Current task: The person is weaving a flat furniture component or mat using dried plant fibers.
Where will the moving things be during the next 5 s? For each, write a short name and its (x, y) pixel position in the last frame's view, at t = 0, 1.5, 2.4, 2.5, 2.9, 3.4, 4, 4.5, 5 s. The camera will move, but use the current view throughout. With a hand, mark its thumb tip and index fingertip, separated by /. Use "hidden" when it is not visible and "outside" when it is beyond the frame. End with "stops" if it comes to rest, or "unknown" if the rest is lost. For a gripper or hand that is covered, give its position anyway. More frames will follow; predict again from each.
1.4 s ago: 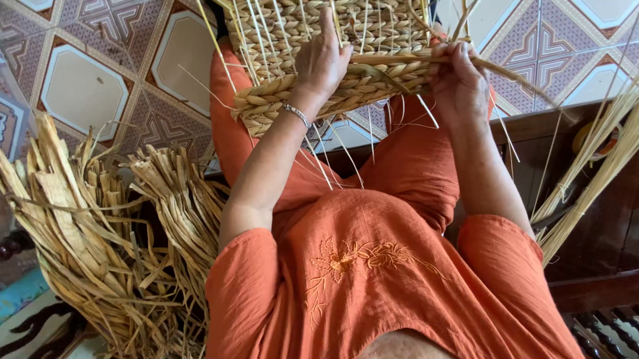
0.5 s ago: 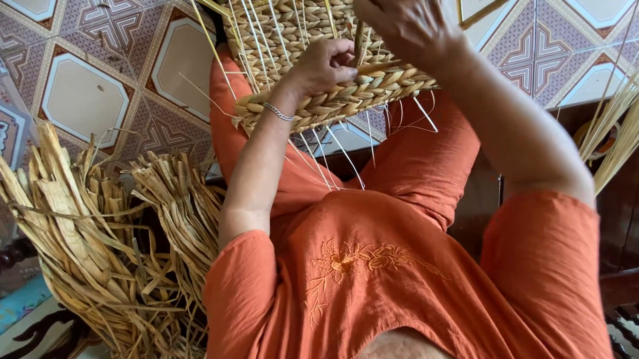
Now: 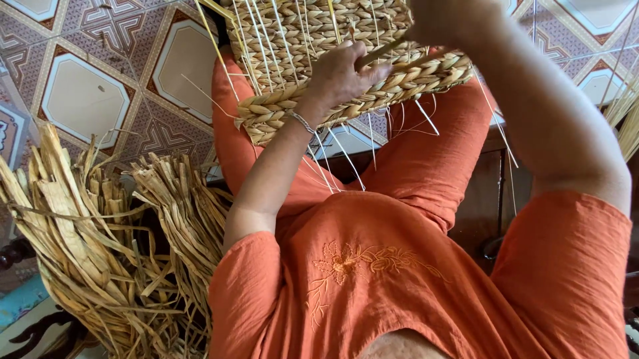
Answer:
woven fiber basket on wire frame: (339, 55) (340, 50) (337, 68) (336, 72) (340, 71) (323, 73) (323, 73) (333, 42) (331, 33)
long dried fiber strand: hidden hidden hidden hidden hidden hidden (361, 129) (469, 63) (450, 28)
left hand: (388, 71)/(361, 71) (240, 53)/(208, 38) (233, 78)/(235, 77) (233, 83)/(228, 81) (150, 190)/(146, 189) (174, 206)/(175, 210) (291, 125)/(293, 122) (344, 37)/(342, 29) (341, 46)/(339, 45)
right hand: (410, 35)/(426, 21) (432, 38)/(452, 42) (438, 72)/(449, 72) (439, 75)/(450, 75) (449, 81)/(449, 80) (441, 104)/(440, 98) (458, 60)/(439, 65) (546, 1)/(536, 5) (350, 46)/(372, 34)

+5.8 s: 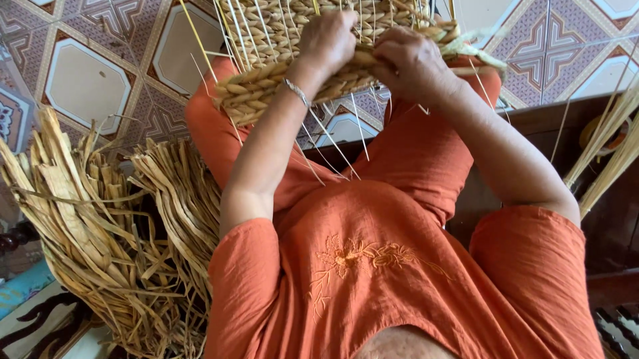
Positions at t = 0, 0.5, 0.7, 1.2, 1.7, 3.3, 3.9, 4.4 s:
woven fiber basket on wire frame: (329, 45) (328, 58) (331, 60) (332, 60) (331, 62) (341, 52) (336, 49) (332, 54)
long dried fiber strand: (459, 68) (474, 67) (501, 34) (427, 78) (454, 100) (459, 70) (526, 52) (436, 41)
left hand: (341, 26)/(348, 34) (355, 59)/(359, 59) (359, 85)/(368, 71) (375, 70)/(367, 69) (362, 64)/(357, 69) (355, 41)/(359, 51) (376, 64)/(387, 55) (398, 76)/(379, 74)
right hand: (373, 66)/(380, 58) (381, 85)/(389, 77) (407, 62)/(417, 65) (398, 57)/(404, 62) (396, 73)/(421, 63) (456, 63)/(462, 48) (428, 45)/(437, 44) (421, 48)/(454, 31)

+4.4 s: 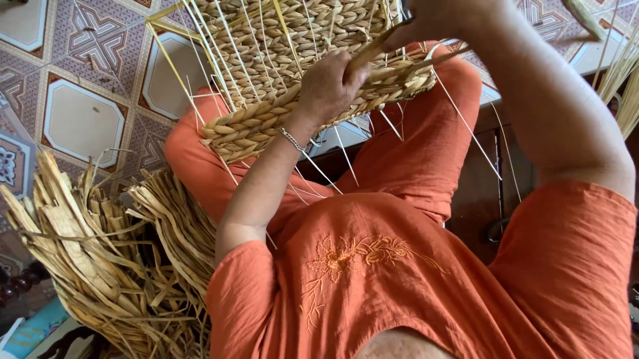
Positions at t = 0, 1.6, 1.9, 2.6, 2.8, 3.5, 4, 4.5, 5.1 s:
long dried fiber strand: (399, 38) hidden (441, 68) (434, 99) (491, 65) (454, 65) (432, 65) (456, 44) (451, 53)
left hand: (368, 76)/(350, 77) (363, 77)/(374, 64) (384, 76)/(367, 74) (354, 53)/(352, 53) (363, 47)/(352, 21) (372, 71)/(387, 58) (385, 54)/(382, 50) (367, 37)/(363, 32) (374, 43)/(384, 45)
right hand: (386, 47)/(416, 26) (404, 37)/(409, 39) (405, 25)/(421, 22) (378, 63)/(396, 45) (394, 79)/(401, 56) (406, 28)/(426, 30) (414, 42)/(436, 30) (405, 52)/(416, 42) (424, 66)/(426, 61)

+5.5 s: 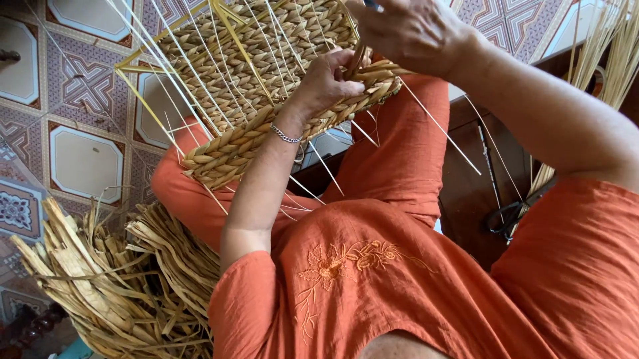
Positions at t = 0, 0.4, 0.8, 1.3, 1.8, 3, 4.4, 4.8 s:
woven fiber basket on wire frame: (272, 85) (268, 84) (265, 88) (266, 89) (269, 88) (273, 79) (276, 73) (268, 82)
long dried fiber strand: (415, 62) (413, 69) (395, 76) hidden hidden (342, 4) hidden (202, 74)
left hand: (363, 87)/(361, 74) (349, 55)/(351, 54) (346, 63)/(343, 62) (347, 48)/(357, 26) (369, 58)/(359, 48) (361, 64)/(359, 38) (377, 59)/(368, 43) (322, 42)/(336, 37)
right hand: (379, 29)/(380, 28) (378, 49)/(394, 36) (368, 54)/(383, 36) (393, 79)/(395, 62) (389, 28)/(394, 16) (401, 8)/(405, 7) outside (388, 57)/(410, 62)

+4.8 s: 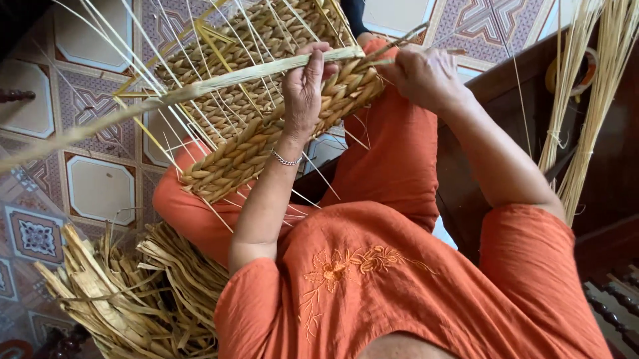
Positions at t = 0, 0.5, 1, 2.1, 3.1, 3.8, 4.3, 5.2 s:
woven fiber basket on wire frame: (265, 95) (271, 88) (271, 83) (277, 101) (298, 109) (263, 115) (267, 115) (271, 112)
long dried fiber strand: (200, 89) (226, 87) (367, 220) (326, 183) (373, 192) (377, 232) (376, 236) (262, 51)
long dried fiber strand: hidden hidden hidden hidden (189, 211) (240, 171) (242, 184) (223, 231)
left hand: (317, 55)/(330, 49) (320, 58)/(328, 57) (366, 101)/(384, 87) (308, 98)/(282, 79) (182, 215)/(184, 211) (345, 78)/(341, 81) (341, 91)/(343, 89) (337, 66)/(336, 71)
right hand: (381, 67)/(404, 71) (390, 31)/(389, 33) (374, 29)/(374, 24) (375, 59)/(384, 54) (402, 72)/(404, 64) (368, 75)/(369, 60) (359, 85)/(355, 79) (368, 81)/(365, 78)

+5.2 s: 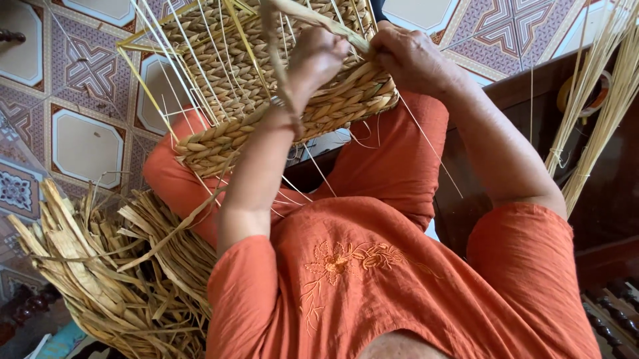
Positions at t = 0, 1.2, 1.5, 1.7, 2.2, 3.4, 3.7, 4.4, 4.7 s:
long dried fiber strand: (272, 10) (213, 158) (209, 143) (204, 132) (197, 135) hidden hidden hidden hidden
long dried fiber strand: (215, 194) (273, 186) (215, 223) (215, 219) (280, 55) (176, 118) (220, 108) (221, 128) (217, 128)
left hand: (347, 37)/(346, 43) (302, 111)/(297, 118) (314, 110)/(293, 97) (324, 126)/(314, 111) (294, 78)/(277, 58) (292, 78)/(220, 20) (306, 97)/(300, 84) (299, 101)/(293, 86) (289, 118)/(297, 110)
right hand: (379, 53)/(376, 49) (354, 53)/(367, 54) (359, 52)/(373, 4) (355, 62)/(347, 51) (354, 67)/(354, 65) (341, 83)/(342, 78) (340, 67)/(348, 64) (341, 47)/(349, 40) (333, 58)/(328, 55)

